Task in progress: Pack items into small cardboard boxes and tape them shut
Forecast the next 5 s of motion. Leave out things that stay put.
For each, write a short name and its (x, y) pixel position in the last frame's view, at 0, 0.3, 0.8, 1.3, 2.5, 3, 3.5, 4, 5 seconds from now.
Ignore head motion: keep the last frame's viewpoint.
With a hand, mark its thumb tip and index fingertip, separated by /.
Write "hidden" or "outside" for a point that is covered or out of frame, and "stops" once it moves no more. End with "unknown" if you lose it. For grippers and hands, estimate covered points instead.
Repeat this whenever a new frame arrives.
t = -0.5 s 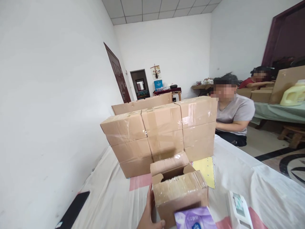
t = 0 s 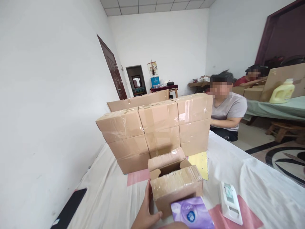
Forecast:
small cardboard box: (175, 184) (174, 184) (173, 185) (173, 186) (168, 188) (171, 186) (173, 188) (175, 194) (174, 217)
purple tissue pack: hidden hidden (186, 225) outside (219, 204) (213, 162) (176, 147) (173, 157) (168, 172)

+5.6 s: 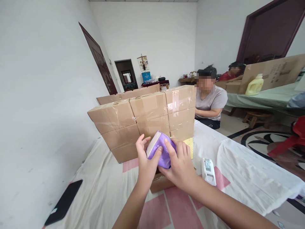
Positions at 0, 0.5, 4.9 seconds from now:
purple tissue pack: (161, 150) (152, 146) (149, 167)
left hand: (159, 146)/(144, 135) (152, 137)/(141, 122) unknown
right hand: (163, 159)/(163, 139) (164, 161)/(154, 144) (146, 173)/(147, 171)

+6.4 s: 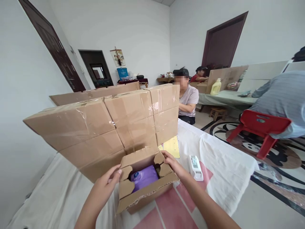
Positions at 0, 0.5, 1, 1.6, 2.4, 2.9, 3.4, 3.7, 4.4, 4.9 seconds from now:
small cardboard box: (145, 181) (147, 180) (146, 186) (146, 190) (150, 187) (150, 189) (150, 183) (151, 181) (144, 184) (140, 188)
left hand: (123, 170)/(122, 166) (125, 167)/(120, 159) (130, 185)/(124, 195) (135, 188)/(138, 179) (145, 188)/(144, 183) (143, 195)/(145, 180) (141, 191)/(143, 178) (145, 192)/(145, 178) (149, 193)/(148, 180) (199, 191)/(193, 173)
right hand: (165, 162)/(158, 154) (165, 163)/(160, 157) (173, 187)/(162, 157) (165, 173)/(161, 161) (165, 172)/(162, 168) (168, 175)/(165, 163) (172, 171)/(168, 160) (172, 171)/(169, 161) (194, 171)/(191, 166) (216, 163)/(212, 163)

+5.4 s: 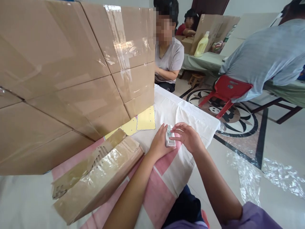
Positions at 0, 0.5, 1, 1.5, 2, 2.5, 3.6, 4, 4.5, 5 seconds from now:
right hand: (183, 126)/(178, 127) (181, 124)/(178, 126) (181, 131)/(177, 132) (174, 143)/(171, 138) (175, 145)/(171, 144) (176, 150)/(170, 148) (174, 152)/(171, 150) (178, 152)/(176, 152) (174, 143)/(171, 153) (171, 148)/(168, 154)

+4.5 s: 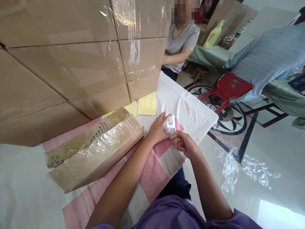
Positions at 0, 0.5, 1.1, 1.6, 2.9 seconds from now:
left hand: (174, 134)/(172, 115) (173, 134)/(172, 115) (173, 135)/(173, 115) (172, 135)/(172, 115) (170, 130)/(165, 115)
right hand: (175, 130)/(171, 139) (172, 134)/(169, 139) stops

